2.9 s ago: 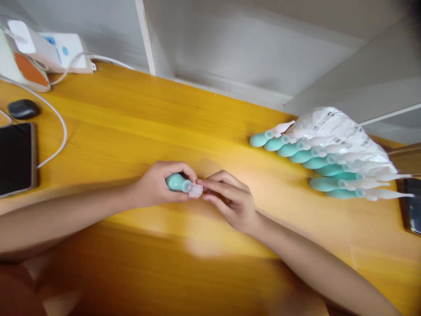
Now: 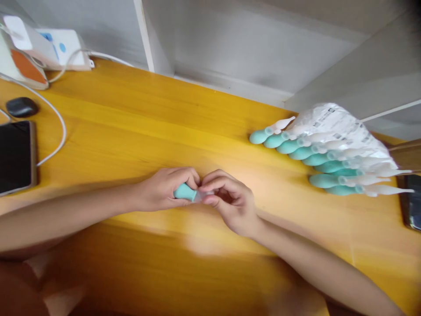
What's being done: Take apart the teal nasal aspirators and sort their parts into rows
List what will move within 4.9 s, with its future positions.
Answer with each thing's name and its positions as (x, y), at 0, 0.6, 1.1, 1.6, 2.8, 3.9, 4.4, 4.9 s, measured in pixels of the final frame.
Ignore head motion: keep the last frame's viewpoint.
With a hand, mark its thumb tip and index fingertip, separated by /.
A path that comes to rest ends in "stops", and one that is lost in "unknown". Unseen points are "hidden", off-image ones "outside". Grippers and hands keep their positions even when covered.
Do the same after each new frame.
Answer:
teal aspirator bulb: (184, 192) (174, 159) (174, 140) (174, 154) (173, 156) (175, 146) (177, 148) (177, 149)
clear aspirator connector: (201, 196) (216, 163) (218, 162) (219, 161) (218, 161) (217, 161) stops
white aspirator nozzle tip: hidden (191, 158) (188, 140) (191, 157) stops
left hand: (195, 201)/(192, 196) (190, 160)/(189, 156) (191, 144)/(187, 138) (190, 158)/(190, 157) (168, 166)/(179, 152) (170, 156)/(179, 142) (173, 157)/(183, 143) (192, 185)/(194, 184)
right hand: (204, 200)/(201, 194) (216, 166)/(213, 161) (215, 164)/(212, 159) (214, 164)/(213, 157) (214, 166)/(211, 158) (220, 169)/(218, 154) (218, 163)/(219, 152) (213, 190)/(211, 185)

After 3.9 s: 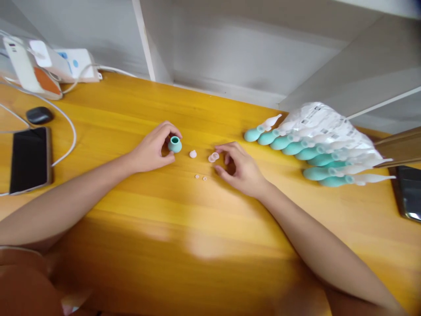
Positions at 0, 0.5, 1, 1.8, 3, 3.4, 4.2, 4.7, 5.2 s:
teal aspirator bulb: (252, 134) (252, 134) (252, 134) (252, 134) (220, 195) (186, 181) stops
clear aspirator connector: (263, 128) (263, 128) (263, 128) (263, 128) (235, 177) (205, 178) (206, 177) (205, 177) (206, 180)
white aspirator nozzle tip: (272, 121) (272, 121) (272, 121) (272, 121) (244, 167) (213, 174) (215, 176) (213, 174) (215, 178)
tiny clear valve: (197, 176) (197, 176) (198, 177) hidden (190, 207) stops
tiny clear valve: (205, 178) (205, 178) (207, 178) hidden (202, 207) stops
tiny clear valve: hidden hidden hidden hidden hidden hidden (210, 191) (202, 201) (196, 210)
left hand: (171, 154)/(179, 141) (173, 156)/(183, 142) (192, 180)/(193, 179) (192, 209)/(189, 211) (192, 206)/(189, 185) (191, 189)/(201, 176) (192, 188)/(202, 177) (193, 186)/(202, 176) (193, 191)/(201, 178)
right hand: (217, 165)/(214, 151) (215, 159)/(216, 149) (211, 184)/(209, 179) (203, 210)/(204, 210) (242, 153)/(242, 158) (212, 180)/(208, 170) (211, 193)/(209, 190) (197, 212)/(194, 212) (217, 173)/(227, 193)

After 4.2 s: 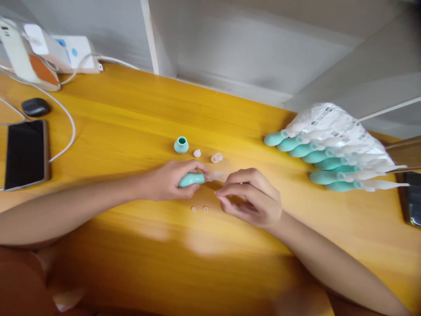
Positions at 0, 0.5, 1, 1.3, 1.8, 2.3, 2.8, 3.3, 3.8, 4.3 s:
clear aspirator connector: (209, 177) (208, 177) (210, 180) (207, 183) (197, 186) (198, 187) (201, 187) (195, 183) (196, 185) (200, 184)
white aspirator nozzle tip: (219, 176) (218, 175) (219, 178) (217, 182) (206, 188) (205, 189) (206, 188) (201, 186) (203, 187) (204, 190)
tiny clear valve: (216, 193) (207, 204) (200, 212) stops
tiny clear valve: hidden hidden hidden hidden hidden hidden (210, 191) (199, 204) stops
left hand: (196, 188)/(206, 177) (196, 187)/(206, 176) (196, 191)/(206, 179) (190, 192)/(202, 184) (202, 192)/(207, 186) (196, 194)/(199, 185) (200, 192)/(200, 184) (196, 192)/(196, 184) (196, 193)/(198, 184) (201, 192)/(200, 183)
right hand: (217, 196)/(216, 192) (200, 213)/(197, 213) (224, 175)/(232, 195) (224, 174)/(227, 197) (203, 192)/(202, 200) (211, 191)/(205, 184) (207, 195)/(209, 192) (200, 208)/(200, 209) (206, 200)/(199, 205) (211, 194)/(210, 187)

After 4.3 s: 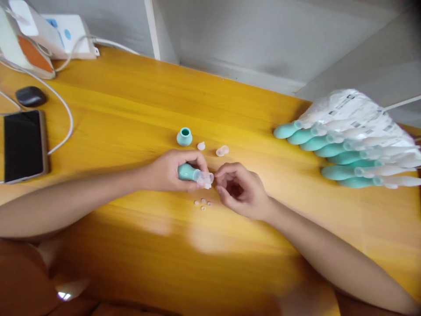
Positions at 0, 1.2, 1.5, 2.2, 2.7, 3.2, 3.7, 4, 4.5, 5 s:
teal aspirator bulb: (187, 172) (187, 178) (188, 174) (193, 178) (196, 189) (181, 167) (178, 185) (179, 186) (184, 185) (193, 165)
clear aspirator connector: (204, 178) (205, 186) (201, 173) (214, 181) (212, 200) (233, 178) (217, 165) (216, 165) (220, 166) (220, 166)
white aspirator nozzle tip: (208, 184) (214, 168) (214, 165) (213, 165) (213, 165) (213, 165) (205, 166) (201, 165) stops
left hand: (205, 187)/(204, 177) (206, 191)/(199, 184) (204, 181)/(199, 178) (207, 188)/(212, 171) (205, 197)/(212, 191) (194, 173)/(188, 164) (193, 192)/(195, 184) (192, 191)/(196, 187) (194, 193)/(198, 187) (196, 165)/(197, 161)
right hand: (215, 188)/(215, 181) (216, 174)/(209, 168) (214, 172)/(210, 162) (212, 189)/(209, 172) (218, 212)/(206, 197) (228, 180)/(226, 181) (215, 170)/(212, 167) (214, 170)/(209, 167) (226, 174)/(222, 160) (241, 162)/(238, 164)

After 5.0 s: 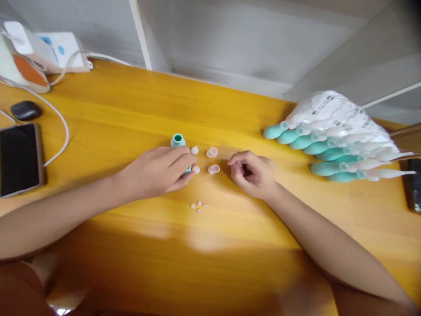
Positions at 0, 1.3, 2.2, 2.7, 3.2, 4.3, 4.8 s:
teal aspirator bulb: (187, 170) (175, 159) hidden hidden (171, 156) stops
clear aspirator connector: (214, 169) (214, 169) (214, 169) (209, 162) stops
white aspirator nozzle tip: (196, 169) (196, 169) (198, 169) (195, 164) (193, 160) stops
teal aspirator bulb: (272, 132) (272, 132) (272, 132) (272, 132) (272, 132) (195, 212) (188, 208)
clear aspirator connector: (285, 126) (285, 126) (285, 126) (285, 126) (285, 126) (204, 187) (201, 185)
white aspirator nozzle tip: (297, 120) (297, 120) (297, 120) (297, 120) (297, 120) (209, 175) (205, 174)
left hand: (190, 170)/(191, 166) (167, 157)/(175, 158) (193, 170)/(202, 163) (191, 163)/(195, 159) (200, 221)/(196, 224) (203, 205)/(212, 176) (198, 201)/(212, 175)
right hand: (233, 165)/(230, 167) (224, 166)/(220, 165) (212, 177)/(217, 167) (211, 168)/(214, 165) (306, 116)/(308, 97) (216, 192)/(210, 183) (215, 199)/(214, 196)

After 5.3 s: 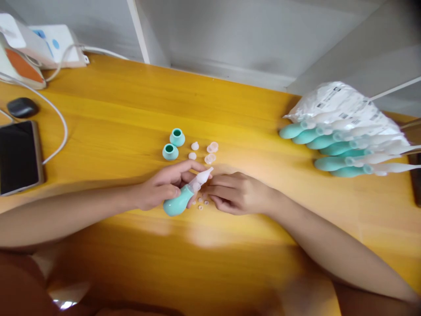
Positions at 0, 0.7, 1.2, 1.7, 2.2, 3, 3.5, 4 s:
teal aspirator bulb: (177, 203) (191, 204) (188, 199) (176, 186) (178, 186) (179, 188) stops
clear aspirator connector: (195, 185) (210, 192) (195, 194) (189, 182) (191, 182) (193, 183) stops
white aspirator nozzle tip: (204, 176) (220, 185) (221, 188) (206, 187) (206, 191) (201, 193) stops
left hand: (194, 201)/(209, 178) (204, 209)/(204, 191) (189, 206)/(198, 204) (202, 190)/(202, 187) (208, 198)/(207, 189) (197, 198)/(197, 190) stops
right hand: (211, 196)/(203, 196) (224, 192)/(222, 195) (224, 183)/(224, 204) (207, 194)/(200, 186) (204, 204)/(216, 190) (214, 195)/(215, 191) (211, 194)/(206, 197) (218, 183)/(217, 193)

